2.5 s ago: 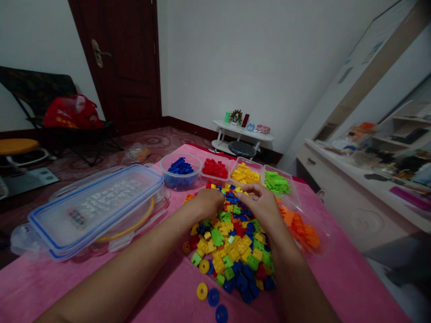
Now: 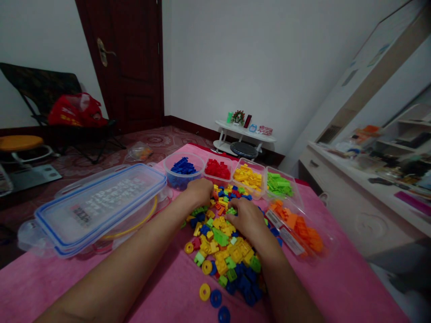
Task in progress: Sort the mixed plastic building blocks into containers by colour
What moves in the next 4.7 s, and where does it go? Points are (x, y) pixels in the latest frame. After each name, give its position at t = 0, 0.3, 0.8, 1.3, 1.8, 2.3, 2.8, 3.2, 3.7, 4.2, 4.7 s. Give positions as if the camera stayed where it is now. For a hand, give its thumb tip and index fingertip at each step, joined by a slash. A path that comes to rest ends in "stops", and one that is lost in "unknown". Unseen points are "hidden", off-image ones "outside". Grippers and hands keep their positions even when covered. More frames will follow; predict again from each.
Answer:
bunch of green blocks: hidden (231, 213) (241, 196) (242, 193) (238, 188) (256, 198) hidden hidden hidden hidden hidden
left hand: (209, 201)/(211, 197) (211, 205)/(211, 200) (210, 193)/(213, 192) (209, 204)/(207, 196) (245, 191)/(240, 189) (248, 196)/(249, 188) (241, 199)/(242, 192) (233, 202)/(235, 198) (243, 214)/(242, 210) (234, 217)/(238, 202) (220, 212)/(228, 208)
right hand: (229, 214)/(229, 208) (229, 216)/(231, 209) (233, 198)/(237, 200) (236, 193)/(240, 193) (245, 188)/(240, 191) (262, 184)/(252, 186) (289, 169)/(286, 173) (255, 223)/(252, 217) (255, 208)/(249, 206) (244, 206)/(241, 197) (247, 204)/(244, 201)

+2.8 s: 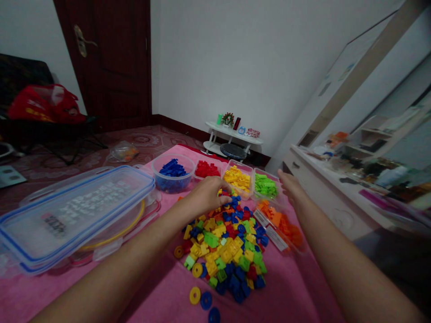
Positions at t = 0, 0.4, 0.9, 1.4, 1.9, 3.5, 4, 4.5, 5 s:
bunch of blue blocks: hidden hidden hidden hidden hidden (222, 210) (178, 160) hidden hidden
left hand: (230, 200)/(231, 194) (223, 203)/(224, 199) (232, 215)/(231, 211) (223, 218)/(228, 203) (210, 214)/(218, 209) (232, 185)/(238, 206) (190, 159)/(187, 153) (201, 218)/(208, 213) (225, 200)/(224, 197)
right hand: (274, 171)/(271, 175) (243, 223)/(241, 218) (244, 209)/(238, 206) (234, 207)/(230, 198) (236, 205)/(233, 202) (230, 201)/(230, 186) (230, 200)/(227, 194) (229, 212)/(218, 206) (228, 206)/(224, 188)

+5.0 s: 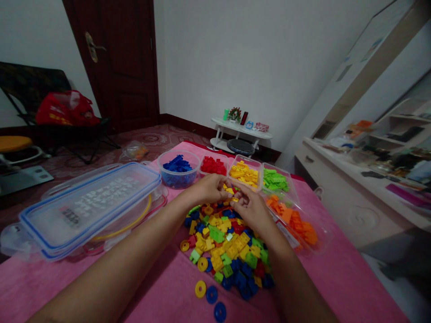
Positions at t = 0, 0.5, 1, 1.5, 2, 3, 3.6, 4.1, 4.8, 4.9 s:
bunch of green blocks: hidden hidden hidden hidden hidden (235, 190) (241, 192) (243, 192) (251, 184) (258, 179)
left hand: (230, 195)/(229, 192) (228, 187)/(222, 193) (210, 197)/(212, 191) (210, 197)/(212, 193) (204, 175)/(207, 170) (226, 190)/(233, 184) (221, 184)/(224, 182) (222, 197)/(224, 199) (233, 191)/(237, 186) (233, 190)/(235, 187)
right hand: (233, 202)/(230, 183) (233, 192)/(231, 183) (228, 185)/(224, 181) (223, 190)/(222, 190) (197, 207)/(191, 201) (230, 192)/(236, 189) (233, 194)/(235, 190) (231, 189)/(238, 189) (243, 180)/(244, 182) (253, 175)/(257, 177)

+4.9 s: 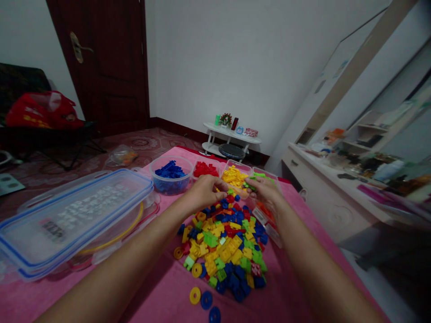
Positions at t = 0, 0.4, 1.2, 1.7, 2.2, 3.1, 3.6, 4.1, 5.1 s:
pile of mixed building blocks: (224, 244) (224, 244) (223, 234) (221, 239) (221, 232) (226, 240) stops
left hand: (226, 195)/(227, 192) (222, 199)/(224, 197) (216, 191)/(216, 190) (219, 199)/(220, 199) (259, 239)/(263, 226) (221, 243)/(231, 222) (207, 213)/(207, 210) (215, 218)/(221, 213) (216, 215)/(220, 213)
right hand: (243, 180)/(247, 182) (256, 181)/(257, 177) (194, 236)/(192, 225) (230, 210)/(227, 207) (257, 197)/(253, 192) (255, 201)/(250, 198) (235, 209)/(234, 214) (230, 220)/(226, 211) (278, 199)/(277, 200)

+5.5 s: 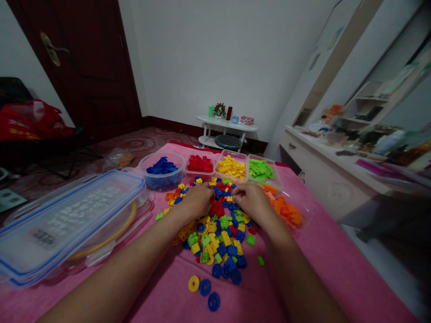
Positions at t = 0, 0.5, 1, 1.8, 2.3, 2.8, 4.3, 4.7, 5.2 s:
bunch of red blocks: hidden hidden (216, 214) (216, 214) (218, 215) (224, 202) (206, 177) (209, 180) (224, 197)
left hand: (212, 202)/(214, 201) (211, 204)/(211, 202) (208, 203)/(213, 204) (209, 183)/(211, 182) (215, 204)/(216, 204) (217, 206)/(224, 202) (216, 179)/(219, 177) (221, 183)/(222, 182) (228, 182)/(233, 190)
right hand: (237, 196)/(234, 196) (224, 212)/(221, 210) (225, 207)/(224, 201) (277, 184)/(281, 182) (230, 213)/(219, 209) (231, 207)/(232, 206) (242, 222)/(240, 226) (241, 235)/(240, 226) (232, 183)/(232, 179)

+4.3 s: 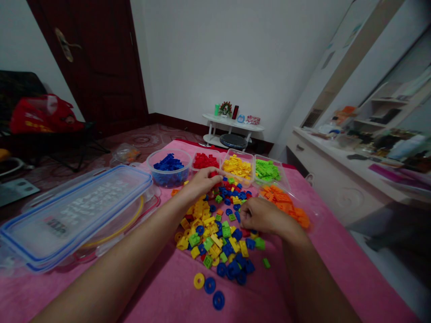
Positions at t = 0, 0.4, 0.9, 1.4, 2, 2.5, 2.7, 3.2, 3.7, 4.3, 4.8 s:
bunch of red blocks: (213, 175) (216, 178) (231, 196) (210, 155) hidden hidden hidden hidden hidden hidden hidden
red square block: hidden hidden hidden hidden hidden hidden (254, 225) (254, 225) (254, 225) (244, 200) hidden
left hand: (223, 178)/(226, 176) (229, 182)/(229, 181) (236, 182)/(241, 190) (218, 148)/(215, 151) (295, 271)/(300, 261) (286, 256)/(283, 245) (265, 233)/(264, 226) (234, 207)/(225, 207) (224, 200)/(221, 201) (224, 199)/(219, 200) (223, 199)/(218, 199)
right hand: (248, 223)/(247, 226) (247, 235)/(246, 227) (240, 183)/(240, 179) (267, 175)/(264, 175) (296, 166)/(290, 166) (290, 167)/(284, 168) (285, 169)/(279, 170) (256, 197)/(247, 190) (258, 210)/(251, 207) (245, 205)/(241, 207) (235, 165)/(233, 160)

